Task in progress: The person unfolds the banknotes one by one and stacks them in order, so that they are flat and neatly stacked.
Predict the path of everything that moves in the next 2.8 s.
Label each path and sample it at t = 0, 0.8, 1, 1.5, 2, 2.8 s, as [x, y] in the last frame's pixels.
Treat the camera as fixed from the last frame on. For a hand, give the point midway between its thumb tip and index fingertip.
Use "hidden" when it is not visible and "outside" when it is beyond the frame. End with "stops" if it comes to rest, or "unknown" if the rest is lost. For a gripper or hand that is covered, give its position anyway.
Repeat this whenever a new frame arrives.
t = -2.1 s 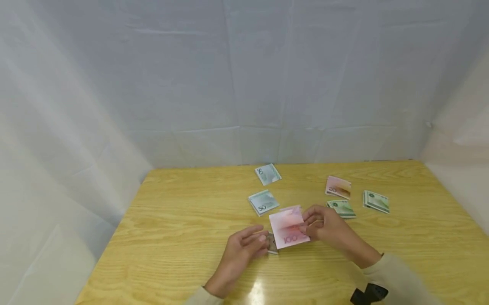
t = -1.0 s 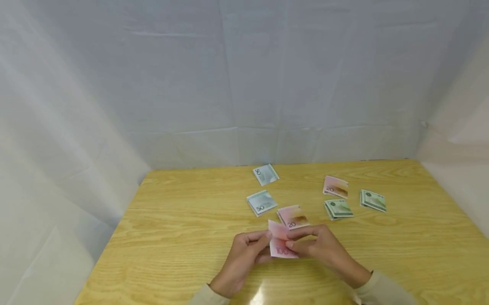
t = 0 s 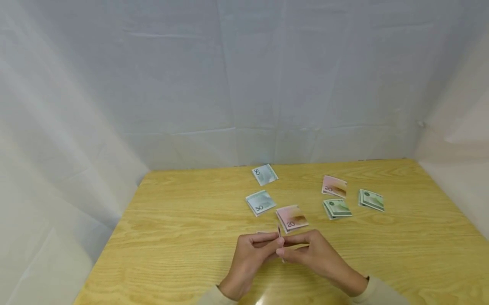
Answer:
pink 100 banknote: [280, 241] [287, 245] [287, 245] [289, 248] [289, 256] [289, 270]
left hand: [273, 233] [267, 237] [261, 237] [255, 243] [252, 249] [253, 267]
right hand: [270, 242] [287, 238] [291, 237] [304, 245] [304, 252] [307, 265]

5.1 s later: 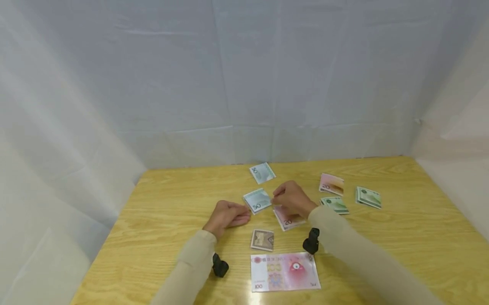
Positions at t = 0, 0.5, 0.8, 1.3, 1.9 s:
teal 50 banknote: [258, 201] [258, 201] [258, 201] [260, 197] [267, 195]

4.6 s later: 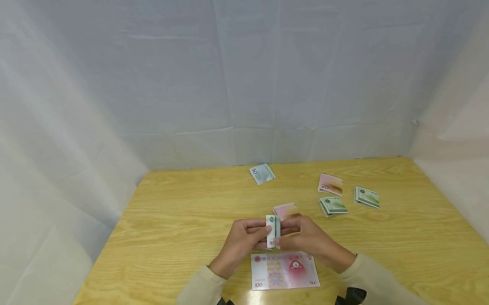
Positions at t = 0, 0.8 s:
left hand: [265, 223] [253, 229]
right hand: [266, 231] [288, 229]

